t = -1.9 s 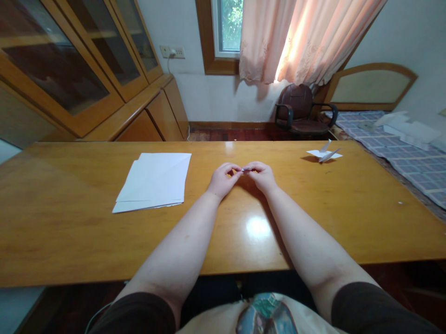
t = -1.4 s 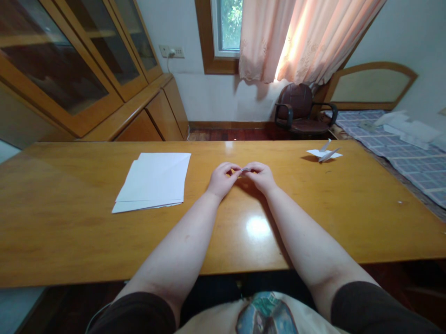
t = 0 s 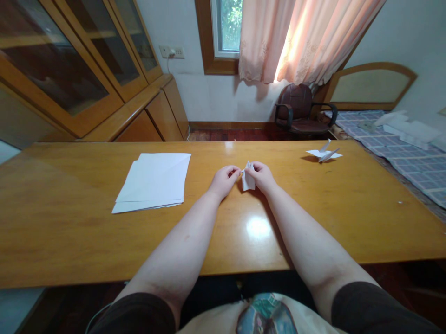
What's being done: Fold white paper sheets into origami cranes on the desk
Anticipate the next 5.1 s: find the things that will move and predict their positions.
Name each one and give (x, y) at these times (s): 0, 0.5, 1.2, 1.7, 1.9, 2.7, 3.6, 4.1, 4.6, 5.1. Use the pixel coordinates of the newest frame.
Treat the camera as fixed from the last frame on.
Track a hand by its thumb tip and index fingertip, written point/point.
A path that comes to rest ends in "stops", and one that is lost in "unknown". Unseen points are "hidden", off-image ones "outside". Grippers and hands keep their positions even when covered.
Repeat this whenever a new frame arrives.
white origami paper crane: (248, 177) (247, 177) (245, 175) (244, 175) (244, 175) (243, 174) (240, 173) (240, 173) (240, 174) (243, 174)

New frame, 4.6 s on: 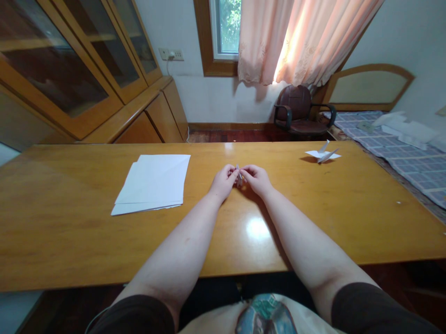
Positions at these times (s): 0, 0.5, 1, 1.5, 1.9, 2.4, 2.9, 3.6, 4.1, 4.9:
white origami paper crane: (239, 175) (243, 175) (242, 173) (239, 167) (239, 166) (239, 165) (240, 168) stops
left hand: (239, 171)/(238, 174) (239, 172)/(239, 177) (238, 175)/(236, 169) (237, 172)/(234, 162) (238, 172)/(234, 166) (238, 171)/(237, 166) (235, 175)/(238, 175) (240, 172)/(233, 168) (240, 172)/(234, 168) (239, 172)/(230, 170)
right hand: (240, 171)/(238, 173) (244, 168)/(246, 176) (246, 166)/(248, 171) (241, 171)/(244, 160) (243, 169)/(246, 160) (242, 173)/(242, 160) (245, 173)/(244, 173) (245, 170)/(245, 171) (242, 171)/(248, 169) (240, 173)/(252, 170)

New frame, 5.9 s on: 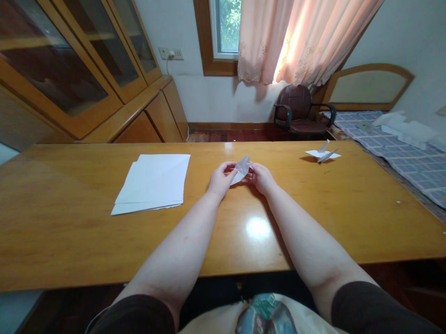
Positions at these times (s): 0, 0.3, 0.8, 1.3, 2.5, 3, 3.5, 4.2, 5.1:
left hand: (237, 172)/(237, 166) (239, 173)/(238, 168) (240, 176)/(237, 167) (238, 174)/(237, 175) (236, 173)/(237, 162) (239, 172)/(234, 165) (240, 174)/(234, 162) (241, 175)/(238, 169) (241, 171)/(235, 164)
right hand: (249, 162)/(244, 167) (248, 163)/(244, 168) (251, 163)/(249, 167) (243, 173)/(241, 172) (239, 177)/(239, 172) (242, 171)/(242, 165) (242, 171)/(243, 167) (240, 174)/(240, 172) (241, 170)/(244, 175)

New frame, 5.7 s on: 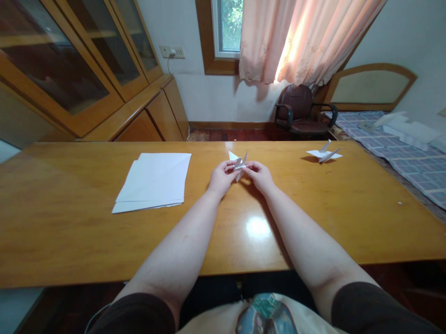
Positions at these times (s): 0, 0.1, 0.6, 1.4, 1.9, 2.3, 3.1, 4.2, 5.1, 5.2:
right hand: (243, 169)/(245, 169) (244, 167)/(245, 168) (245, 166)/(248, 169) (242, 169)/(244, 169) (242, 170)/(242, 167) (244, 170)/(244, 165) (244, 170)/(243, 167) (243, 168)/(244, 170) (238, 173)/(239, 175) (238, 172)/(240, 176)

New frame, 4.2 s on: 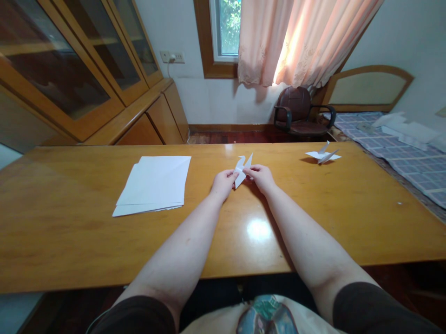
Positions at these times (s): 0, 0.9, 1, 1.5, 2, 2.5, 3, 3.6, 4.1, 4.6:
left hand: (241, 173)/(242, 172) (238, 171)/(238, 174) (238, 171)/(238, 174) (238, 171)/(238, 173) (240, 170)/(240, 166) (242, 172)/(243, 169) (241, 173)/(239, 176) (239, 171)/(237, 177) (229, 163)/(235, 167) (231, 167)/(230, 165)

